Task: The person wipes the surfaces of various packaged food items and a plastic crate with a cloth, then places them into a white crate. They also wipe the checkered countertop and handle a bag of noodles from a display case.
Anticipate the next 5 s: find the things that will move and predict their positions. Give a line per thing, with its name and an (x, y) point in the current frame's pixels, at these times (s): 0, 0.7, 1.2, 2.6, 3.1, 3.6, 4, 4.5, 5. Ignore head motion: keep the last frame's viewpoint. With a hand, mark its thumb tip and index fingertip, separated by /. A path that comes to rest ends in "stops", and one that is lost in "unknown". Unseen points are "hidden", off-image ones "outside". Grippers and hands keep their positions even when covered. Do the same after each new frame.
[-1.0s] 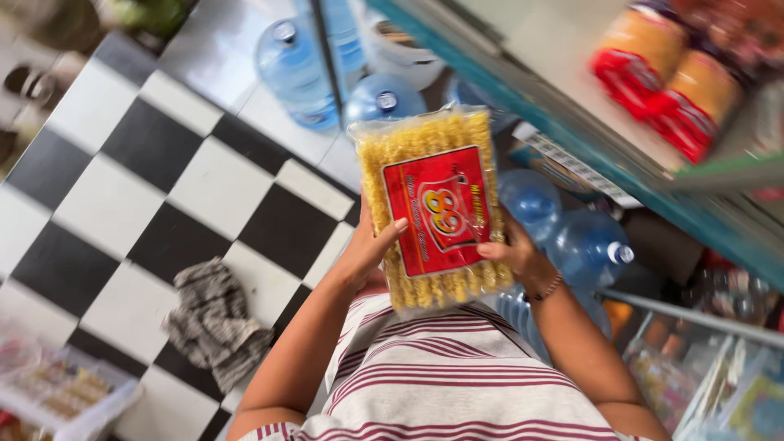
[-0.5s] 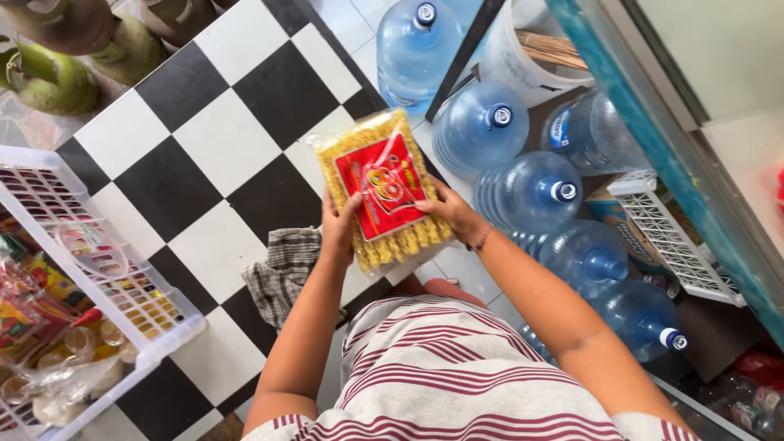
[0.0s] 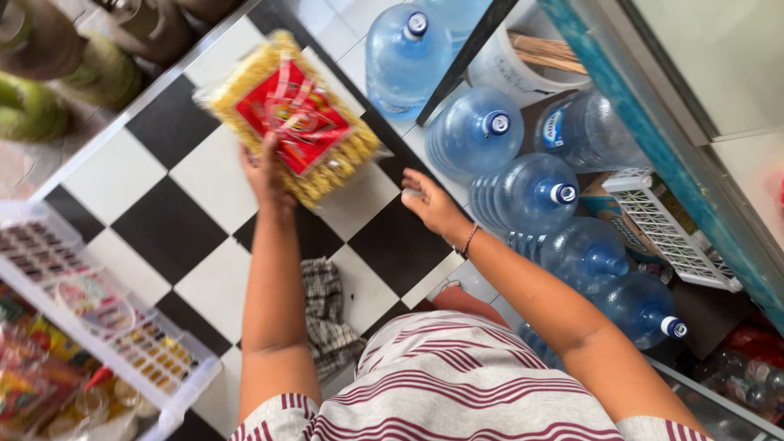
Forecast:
noodle pack with red 89 label: (294, 119) (262, 79) (255, 80) (643, 251) stops
left hand: (271, 137)/(248, 133) (302, 115)/(272, 80) (300, 112)/(265, 81) outside outside outside outside outside outside
right hand: (404, 199)/(405, 172) (347, 187)/(332, 145) (378, 197)/(370, 149) unknown

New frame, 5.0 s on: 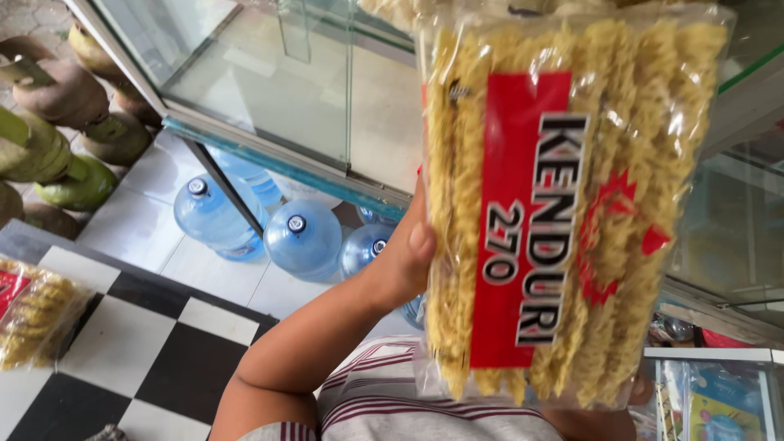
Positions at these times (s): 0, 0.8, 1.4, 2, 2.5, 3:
Kenduri 270 noodle packs: (564, 208) (397, 226) (229, 278) outside outside outside
left hand: (428, 228)/(458, 138) (302, 299)/(342, 218) (121, 394)/(182, 280) outside outside outside
right hand: (647, 393)/(600, 250) (508, 311)/(452, 217) (336, 334)/(270, 235) outside outside/(6, 416) (22, 428)/(16, 395)

